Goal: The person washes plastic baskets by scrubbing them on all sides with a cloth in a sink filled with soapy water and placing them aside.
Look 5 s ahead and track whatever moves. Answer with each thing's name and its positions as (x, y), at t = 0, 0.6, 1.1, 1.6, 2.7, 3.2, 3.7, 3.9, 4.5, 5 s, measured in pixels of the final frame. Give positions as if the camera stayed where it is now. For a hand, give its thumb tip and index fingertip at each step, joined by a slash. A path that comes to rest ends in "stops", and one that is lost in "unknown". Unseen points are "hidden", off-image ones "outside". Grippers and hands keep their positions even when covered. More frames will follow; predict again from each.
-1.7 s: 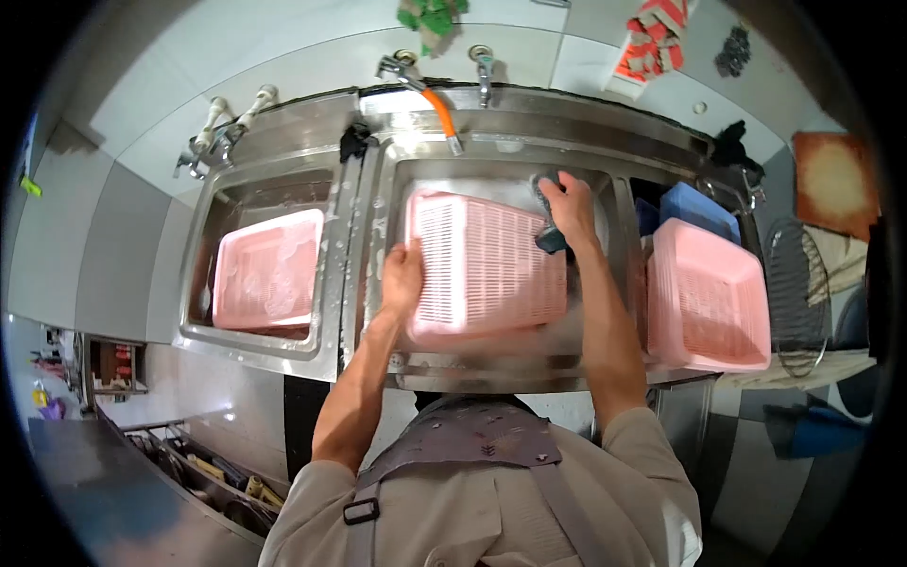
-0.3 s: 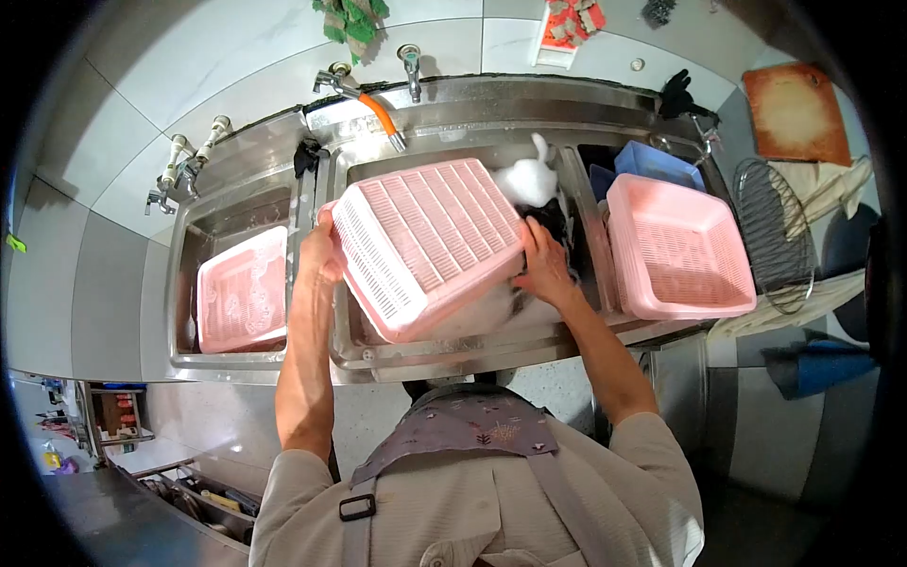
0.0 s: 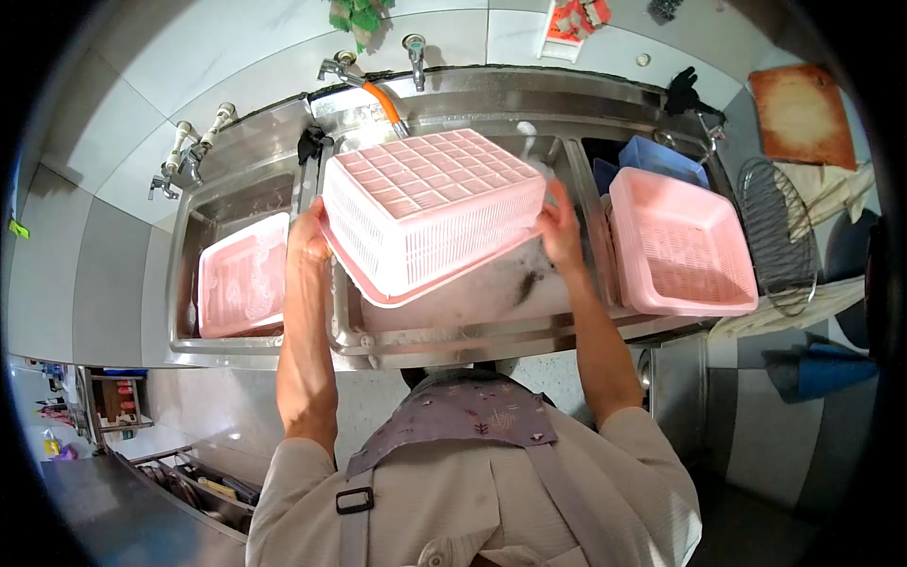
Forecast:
pink plastic basket: (429, 213) (438, 200) (433, 176) (350, 187) (235, 283) (252, 276) (238, 270) (253, 268) stops
left hand: (318, 198)/(339, 192) (310, 178)/(338, 180) (318, 191)/(331, 198) (265, 243)/(273, 244) (199, 318)/(189, 312) (221, 317)/(219, 314) (207, 309)/(203, 306) (218, 306)/(214, 303) (245, 288)/(245, 291) (272, 286)/(267, 282)
right hand: (535, 214)/(548, 184) (545, 178)/(546, 157) (538, 158)/(530, 168) (531, 136)/(491, 137) (283, 271)/(285, 242) (265, 241)/(277, 206) (272, 246)/(270, 212) (297, 252)/(292, 224) (270, 264)/(272, 253) (274, 277)/(272, 272)

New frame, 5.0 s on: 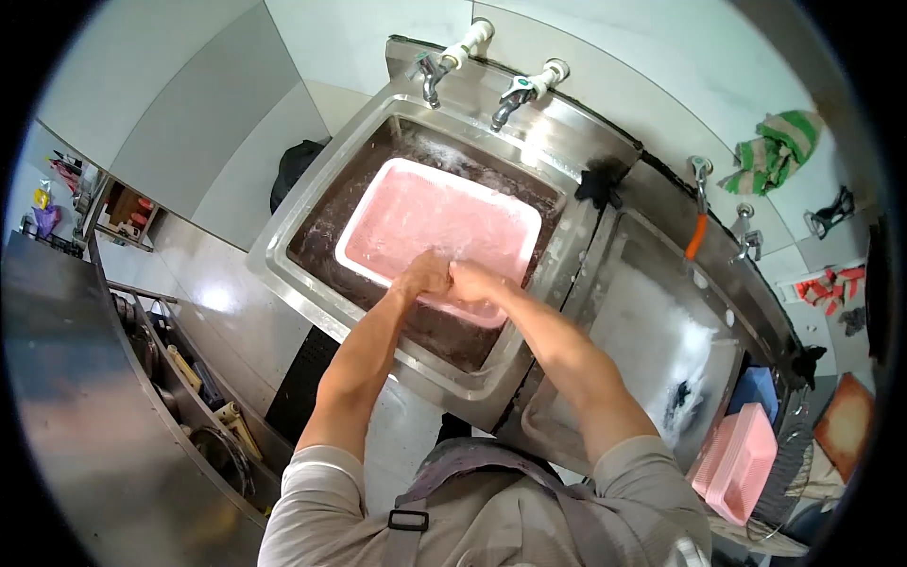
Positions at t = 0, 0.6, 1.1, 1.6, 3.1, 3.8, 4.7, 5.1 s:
pink plastic basket: (743, 462) (743, 462) (743, 462) (725, 453) (675, 347) (601, 344) (622, 367) (620, 379)
dark scrubbing cloth: (680, 394) (680, 394) (680, 394) (680, 394) (680, 394) (684, 387) (655, 357) (645, 330)
left hand: (442, 276)/(435, 264) (459, 280)/(452, 255) (659, 367)/(673, 345) (735, 477)/(720, 469) (625, 374)/(623, 361) (554, 360)/(550, 354) (590, 370)/(587, 358) (590, 365)/(583, 359)
right hand: (462, 278)/(460, 267) (528, 318)/(527, 290) (744, 460)/(758, 447) (751, 504)/(752, 507) (747, 418)/(753, 414) (680, 384)/(682, 383) (629, 359)/(635, 347) (650, 332)/(654, 324)

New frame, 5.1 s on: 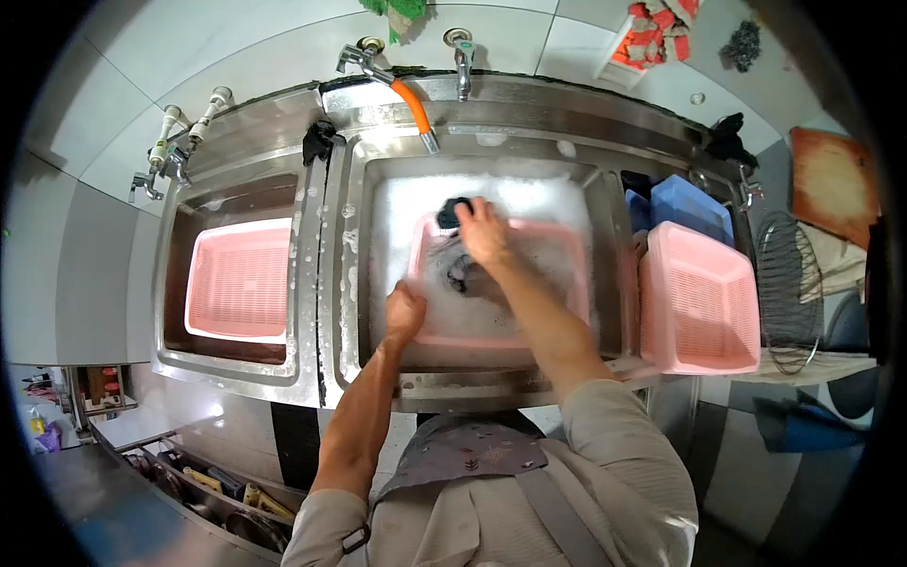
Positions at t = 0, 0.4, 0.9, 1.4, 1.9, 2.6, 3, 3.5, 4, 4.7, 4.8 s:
pink plastic basket: (499, 283) (494, 280) (492, 276) (486, 275) (495, 275) (493, 277) (481, 274) (499, 278) (498, 264) (486, 293) (486, 292)
dark scrubbing cloth: (455, 227) (522, 247) (421, 243) (456, 317) (489, 256) (540, 283) (542, 263) (467, 299) (532, 300) (545, 310) (554, 323)
left hand: (415, 295)/(410, 293) (421, 282)/(417, 288) (400, 269)/(407, 276) (390, 259)/(402, 269) (423, 274)/(422, 287) (415, 279)/(412, 286) (401, 278)/(400, 284) (417, 274)/(407, 290) (416, 261)/(406, 261) (382, 289)/(377, 268) (384, 292)/(372, 268)
right hand: (463, 225)/(463, 215) (506, 270)/(509, 252) (433, 264)/(429, 242) (491, 318)/(473, 320) (460, 249)/(465, 229) (524, 250)/(517, 244) (566, 278)/(567, 262) (437, 310)/(431, 299) (537, 286)/(526, 267) (549, 313)/(542, 289) (558, 315)/(553, 292)

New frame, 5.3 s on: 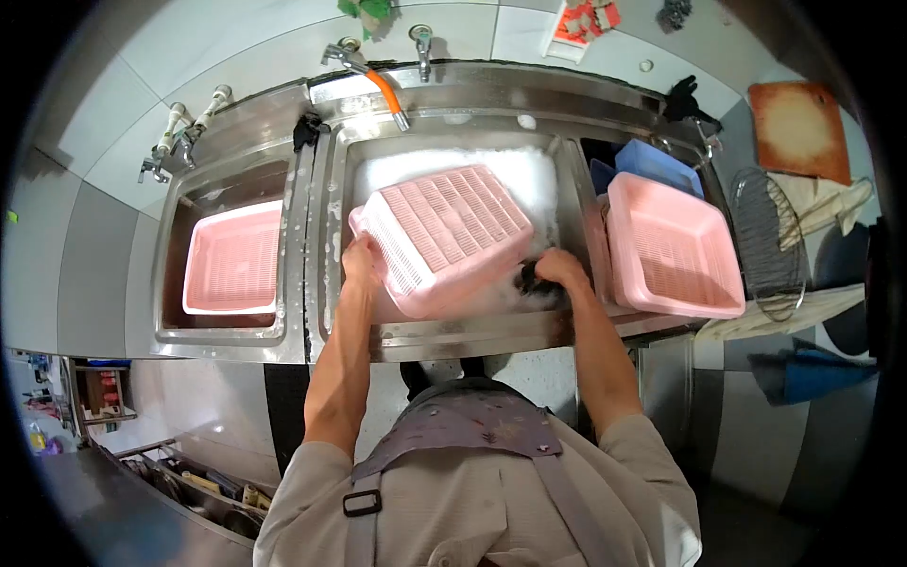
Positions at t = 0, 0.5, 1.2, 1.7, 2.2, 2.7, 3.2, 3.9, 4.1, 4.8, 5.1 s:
pink plastic basket: (444, 238) (454, 240) (439, 237) (445, 231) (446, 236) (436, 238) (447, 223) (447, 212) (438, 221) (446, 214) (446, 205)
dark scrubbing cloth: (534, 279) (437, 206) (529, 216) (417, 138) (490, 176) (527, 192) (387, 144) (439, 262) (494, 262) (533, 209) (529, 136)
left hand: (365, 234)/(372, 230) (376, 233)/(385, 230) (353, 216)/(367, 224) (372, 190)/(376, 203) (363, 197)/(370, 205) (349, 205)/(355, 214) (358, 165)/(406, 175) (374, 189)/(385, 190) (362, 193)/(375, 194) (360, 175)/(380, 194) (366, 172)/(379, 187)
right hand: (540, 267)/(543, 261) (425, 238)/(417, 210) (522, 205)/(530, 195) (431, 165)/(419, 135) (498, 188)/(499, 176) (519, 183)/(532, 186) (411, 155)/(407, 148) (454, 312)/(451, 307) (508, 279)/(497, 280) (523, 177)/(527, 182) (527, 146)/(527, 153)

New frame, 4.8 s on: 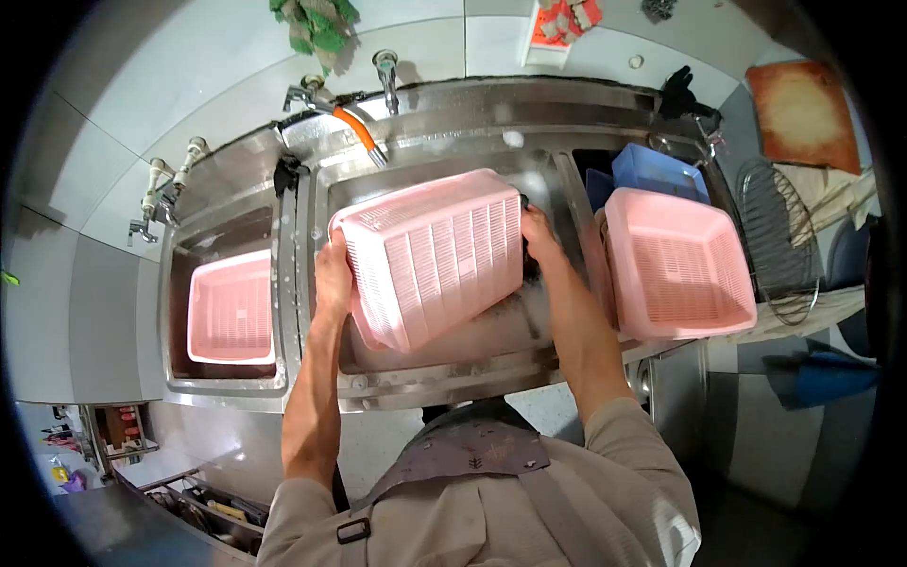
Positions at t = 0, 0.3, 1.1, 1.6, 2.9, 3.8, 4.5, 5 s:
pink plastic basket: (431, 258) (427, 254) (440, 270) (439, 267) (455, 263) (442, 266) (422, 288) (444, 246)
dark scrubbing cloth: (527, 234) (514, 161) (539, 236) (529, 231) (543, 209) (456, 217) (517, 277) hidden
left hand: (336, 229)/(360, 243) (338, 230)/(356, 240) (340, 245)/(355, 251) (346, 288)/(336, 256) (372, 207)/(387, 221) (324, 201)/(355, 238) (318, 220)/(329, 259) (372, 268)/(345, 244)
right hand: (513, 201)/(519, 204) (512, 172)/(514, 178) (524, 200)/(525, 206) (527, 212)/(520, 215) (563, 181)/(539, 178) (444, 242)/(457, 218) (519, 239)/(531, 243) (521, 257)/(529, 240)

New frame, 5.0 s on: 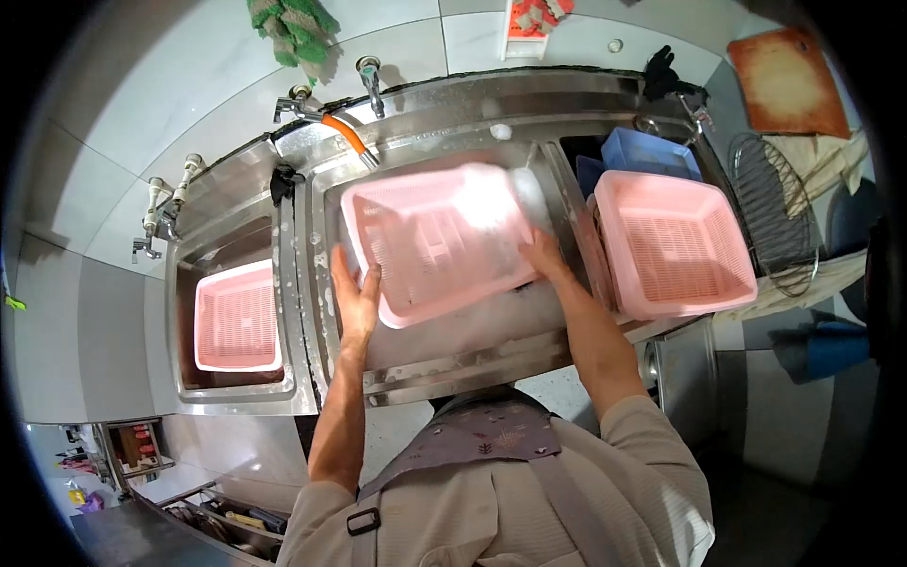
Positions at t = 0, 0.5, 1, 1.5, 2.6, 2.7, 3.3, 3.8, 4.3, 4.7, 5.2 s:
pink plastic basket: (439, 241) (451, 260) (440, 264) (443, 264) (438, 235) (422, 255) (423, 212) (396, 203) (387, 253) (364, 269) (357, 205)
left hand: (369, 266)/(342, 245) (392, 297)/(374, 283) (385, 294)/(381, 298) (392, 308)/(381, 296) (398, 277)/(387, 272) (393, 276)/(378, 265) (393, 253)/(384, 241) (317, 238)/(319, 224) (285, 237)/(313, 228) (380, 262)/(368, 226) (407, 321)/(405, 314)
right hand: (517, 247)/(523, 230) (528, 246)/(539, 235) (521, 250)/(531, 240) (525, 255)/(534, 240) (477, 254)/(456, 233) (468, 266)/(444, 249) (470, 249)/(439, 232) (501, 221)/(468, 196) (454, 239)/(431, 224) (439, 256)/(415, 240) (488, 196)/(489, 156)

